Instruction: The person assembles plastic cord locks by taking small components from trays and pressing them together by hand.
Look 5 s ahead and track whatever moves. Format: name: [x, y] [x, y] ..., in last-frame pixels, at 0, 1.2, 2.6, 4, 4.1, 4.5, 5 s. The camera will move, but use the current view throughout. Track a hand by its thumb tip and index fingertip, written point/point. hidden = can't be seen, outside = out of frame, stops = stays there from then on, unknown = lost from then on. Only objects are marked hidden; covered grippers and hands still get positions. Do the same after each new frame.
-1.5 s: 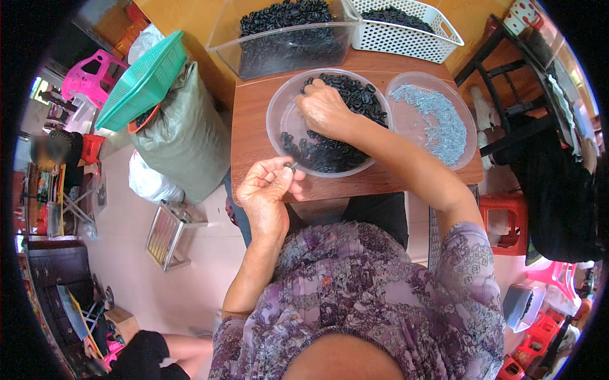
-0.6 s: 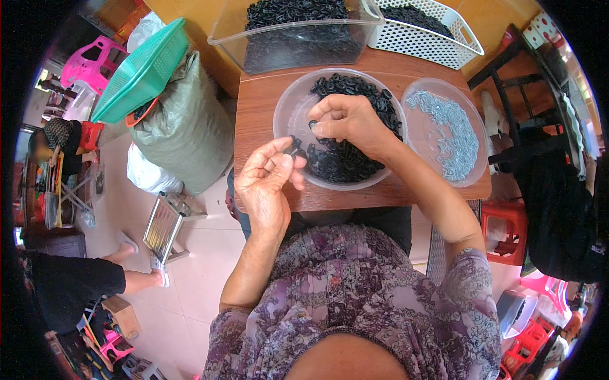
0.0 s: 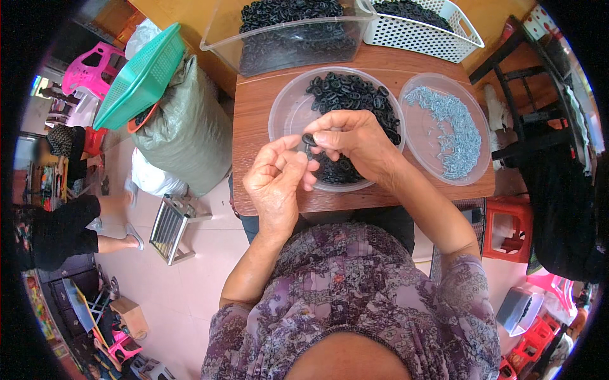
black oval cord lock housing: [309, 140] [305, 146] [308, 156] [312, 162] [319, 158] hidden hidden
left hand: [300, 152]/[296, 138] [298, 149]/[295, 131] [293, 160]/[293, 147] [302, 162]/[303, 157] [309, 158]/[310, 148] [275, 136]/[272, 123] [306, 142]/[314, 135]
right hand: [316, 135]/[309, 134] [315, 164]/[313, 144] [310, 168]/[311, 145] [317, 169]/[319, 155] [323, 164]/[325, 150] [408, 32]/[408, 29] [417, 65]/[416, 61]

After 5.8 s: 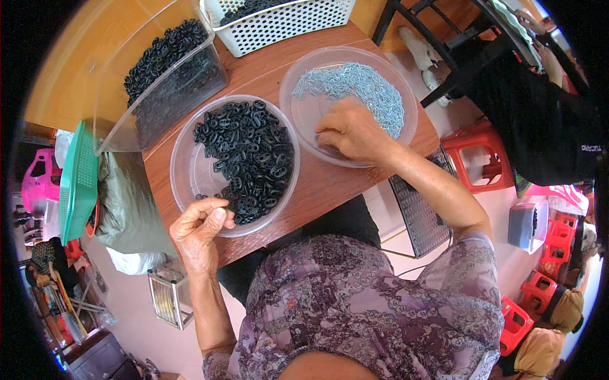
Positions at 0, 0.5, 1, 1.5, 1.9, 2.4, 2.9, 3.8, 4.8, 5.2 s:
small black cord lock plunger: [226, 209] [230, 202] [232, 201] [225, 204] [224, 200] [225, 194] [226, 197] [227, 201] [207, 211] [213, 208]
tiny silver metal spring: hidden hidden [292, 141] [227, 201] [230, 196] [233, 190] [230, 194] hidden [209, 205] [215, 202]
left hand: [223, 206]/[223, 201] [230, 204]/[223, 190] [230, 201]/[229, 195] [218, 205]/[220, 201] [215, 198]/[215, 195] [218, 193]/[218, 183] [222, 203]/[222, 189] [225, 208]/[217, 193] [204, 210]/[204, 200] [209, 207]/[209, 197]
right hand: [324, 137]/[323, 130] [320, 129]/[322, 126] [301, 142]/[302, 136] [240, 197]/[232, 196] [235, 195]/[227, 196] [245, 189]/[239, 185] [239, 194]/[232, 184] [238, 202]/[232, 192] [226, 128]/[222, 123] [224, 138]/[223, 132]

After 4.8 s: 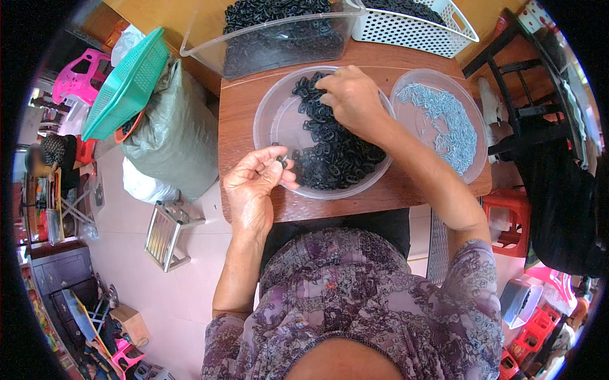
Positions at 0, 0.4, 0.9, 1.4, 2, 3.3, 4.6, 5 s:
small black cord lock plunger: [282, 161] [288, 161] [297, 152] [292, 154] [296, 155] [301, 151] [312, 154] [313, 158]
black oval cord lock housing: hidden hidden [305, 129] [302, 142] [300, 146] [305, 150] [315, 153] [317, 157]
tiny silver metal spring: [286, 157] [293, 156] [300, 147] hidden hidden hidden hidden hidden
left hand: [280, 159]/[282, 149] [286, 158]/[288, 149] [292, 147]/[294, 140] [285, 147]/[287, 142] [290, 155]/[284, 145] [294, 142]/[288, 133] [306, 149]/[305, 137] [309, 157]/[309, 142]
right hand: [326, 95]/[323, 89] [317, 103]/[318, 97] [309, 126]/[302, 117] [306, 141]/[298, 134] [307, 145]/[304, 139] [306, 163]/[312, 142] [314, 169]/[320, 148] [315, 174]/[324, 154]

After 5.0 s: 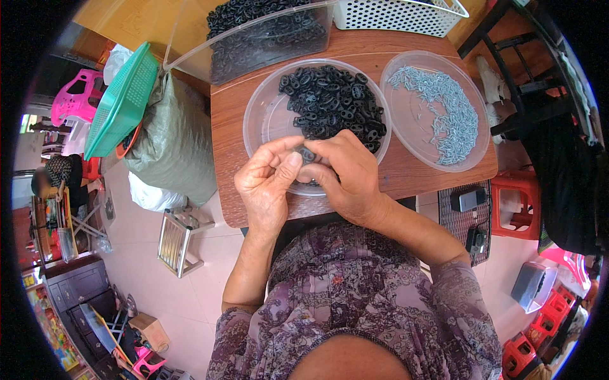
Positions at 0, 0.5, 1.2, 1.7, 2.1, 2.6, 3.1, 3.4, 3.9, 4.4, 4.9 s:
black oval cord lock housing: [306, 154] [304, 157] [305, 160] [303, 160] [301, 162] [298, 162] [298, 168] [298, 165] [308, 145] hidden hidden
left hand: [298, 154]/[298, 139] [296, 156]/[294, 142] [297, 161]/[297, 147] [295, 163]/[292, 149] [291, 165]/[290, 154] [285, 162]/[289, 156] [284, 172]/[287, 164] [286, 169]/[288, 165] [298, 157]/[297, 137] [269, 155]/[263, 139] [285, 153]/[289, 147]
right hand: [307, 171]/[313, 150] [308, 173]/[311, 151] [309, 175]/[313, 156] [306, 178]/[310, 157] [305, 174]/[308, 154] [300, 178]/[303, 156] [302, 175]/[303, 157] [301, 173]/[301, 159] [322, 146]/[324, 139] outside [416, 77]/[415, 75]

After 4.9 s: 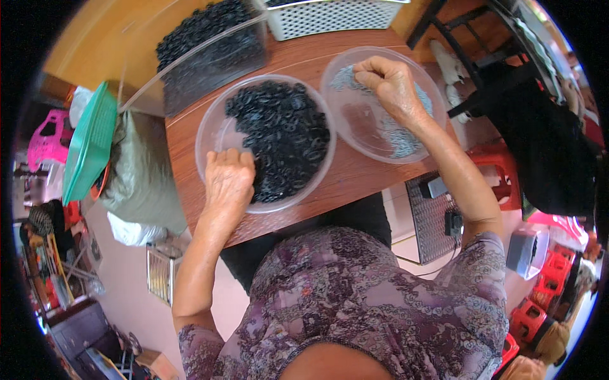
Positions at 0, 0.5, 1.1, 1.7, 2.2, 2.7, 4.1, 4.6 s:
tiny silver metal spring: hidden hidden hidden hidden hidden [342, 106] [256, 173] [255, 173]
left hand: [243, 173]/[245, 167] [238, 175]/[241, 165] [243, 180]/[246, 176] [247, 183]/[249, 178] [249, 180]/[253, 176] [247, 174]/[250, 168] [250, 183]/[247, 171] [251, 185]/[249, 174]
right hand: [361, 75]/[360, 73] [370, 110]/[367, 103] [373, 111]/[372, 104] [341, 116]/[340, 112] [341, 107]/[340, 107] [349, 107]/[349, 105] [264, 176]/[259, 163] [263, 175]/[259, 165]

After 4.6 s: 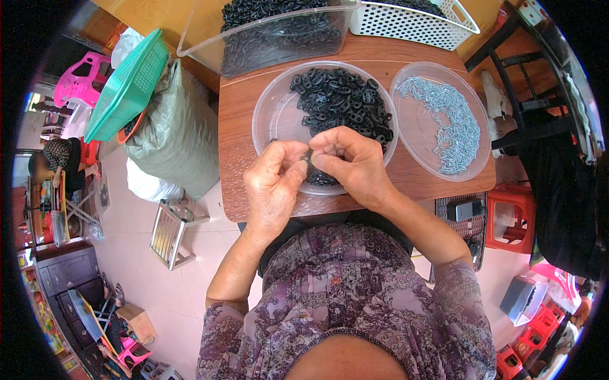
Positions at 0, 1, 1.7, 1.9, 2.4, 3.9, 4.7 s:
small black cord lock plunger: [306, 157] [300, 151] [279, 151] [279, 151] [283, 153] [294, 139] [305, 160]
tiny silver metal spring: [310, 153] [304, 150] [285, 149] [284, 147] [287, 149] hidden hidden
left hand: [302, 164]/[303, 153] [301, 153]/[290, 139] [280, 153]/[280, 141] [278, 151]/[278, 142] [280, 152]/[282, 144] [288, 139]/[290, 136] [299, 161]/[293, 141]
right hand: [317, 157]/[316, 146] [311, 151]/[313, 150] [352, 133]/[351, 130] [348, 146]/[346, 139] [338, 167]/[338, 160] [313, 156]/[309, 146] [314, 144]/[311, 138]

